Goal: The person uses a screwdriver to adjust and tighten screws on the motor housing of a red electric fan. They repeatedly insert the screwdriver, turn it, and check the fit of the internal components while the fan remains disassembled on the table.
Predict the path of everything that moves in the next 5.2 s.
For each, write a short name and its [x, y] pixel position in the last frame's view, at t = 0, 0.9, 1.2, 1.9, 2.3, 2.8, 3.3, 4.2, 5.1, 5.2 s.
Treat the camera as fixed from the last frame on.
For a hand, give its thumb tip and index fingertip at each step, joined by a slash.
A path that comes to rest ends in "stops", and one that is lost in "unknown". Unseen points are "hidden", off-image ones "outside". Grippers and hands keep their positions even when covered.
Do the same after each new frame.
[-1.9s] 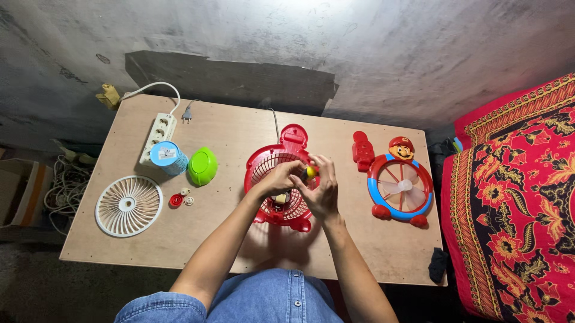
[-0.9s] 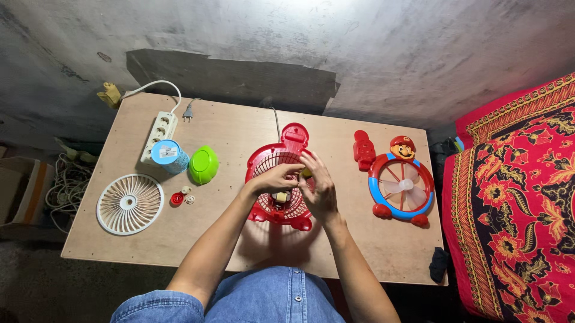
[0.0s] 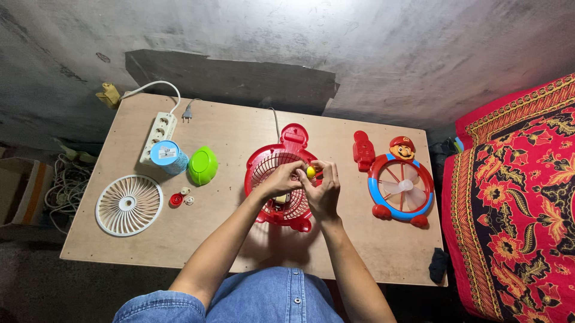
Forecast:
yellow and black screwdriver: [310, 172] [306, 172] [311, 173] [312, 171] [310, 170] [311, 171] [307, 171] [305, 164] [289, 166] [290, 165]
left hand: [305, 184]/[308, 173] [299, 183]/[310, 175] [306, 184]/[305, 168] [305, 187]/[309, 168] [303, 182]/[307, 170] [302, 183]/[307, 171] [302, 186]/[312, 167] [290, 178]/[293, 174] [281, 182]/[283, 177] [280, 182]/[283, 177]
right hand: [300, 172]/[315, 160] [301, 178]/[305, 156] [298, 171]/[314, 165] [306, 171]/[316, 162] [295, 176]/[321, 157] [305, 177]/[316, 156] [305, 176]/[309, 156] [296, 166]/[310, 155] [279, 169]/[290, 158] [279, 168]/[289, 157]

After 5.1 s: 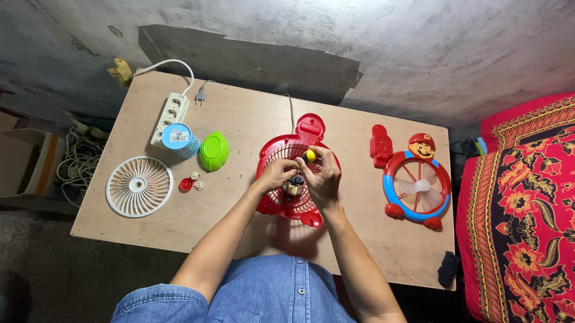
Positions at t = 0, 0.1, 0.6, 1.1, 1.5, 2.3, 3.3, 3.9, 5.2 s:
left hand: [295, 171]/[298, 165] [295, 171]/[298, 165] [298, 197]/[285, 183] [291, 196]/[288, 182] [291, 188]/[288, 180] [281, 179]/[287, 165] [294, 170]/[302, 160] [299, 165]/[292, 158] [299, 175]/[313, 163]
right hand: [299, 158]/[311, 148] [299, 158]/[310, 147] [303, 164]/[311, 163] [282, 169]/[291, 172] [275, 176]/[279, 175] [277, 164]/[271, 150] [295, 170]/[300, 147] [295, 155]/[309, 155] [302, 160]/[305, 140]

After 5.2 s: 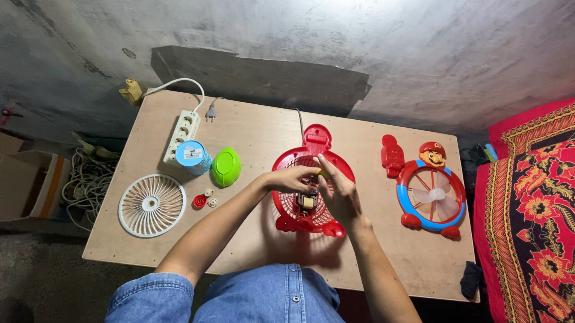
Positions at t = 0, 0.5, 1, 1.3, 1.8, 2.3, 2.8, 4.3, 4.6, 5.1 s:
left hand: [313, 191]/[327, 178] [320, 184]/[313, 172] [312, 188]/[320, 180] [320, 186]/[316, 169] [311, 188]/[318, 181] [314, 189]/[325, 174] [321, 188]/[324, 168] [314, 189]/[327, 167] [320, 183]/[321, 172] [318, 186]/[324, 176]
right hand: [319, 176]/[321, 156] [314, 167]/[326, 167] [318, 181]/[318, 160] [312, 167]/[328, 170] [318, 184]/[315, 159] [317, 178]/[312, 169] [318, 166]/[327, 164] [318, 173]/[319, 156] [314, 171]/[326, 153] [318, 177]/[318, 157]

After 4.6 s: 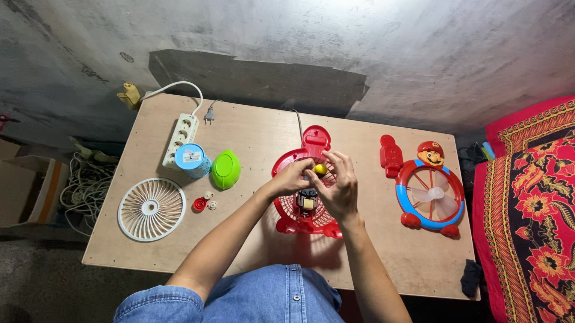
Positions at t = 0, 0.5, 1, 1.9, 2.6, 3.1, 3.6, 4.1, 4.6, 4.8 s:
right hand: [311, 173]/[323, 154] [316, 178]/[316, 158] [316, 176]/[312, 164] [313, 166]/[324, 157] [310, 169]/[321, 161] [314, 177]/[316, 154] [316, 176]/[313, 162] [313, 167]/[326, 162] [315, 167]/[326, 153] [313, 165]/[323, 162]

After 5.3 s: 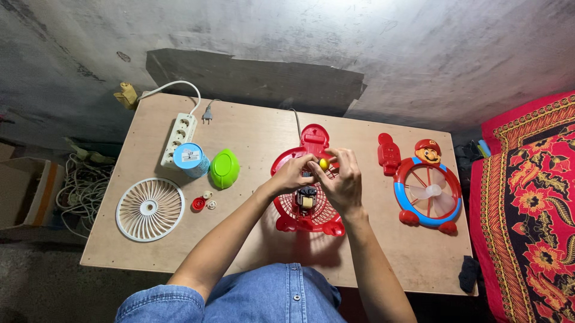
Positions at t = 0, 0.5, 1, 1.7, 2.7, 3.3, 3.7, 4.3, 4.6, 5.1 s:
right hand: [314, 165]/[327, 152] [317, 173]/[320, 152] [316, 173]/[316, 155] [316, 175]/[313, 158] [313, 167]/[322, 161] [312, 165]/[326, 158] [318, 172]/[319, 153] [317, 172]/[318, 153] [312, 166]/[323, 158] [312, 169]/[323, 155]

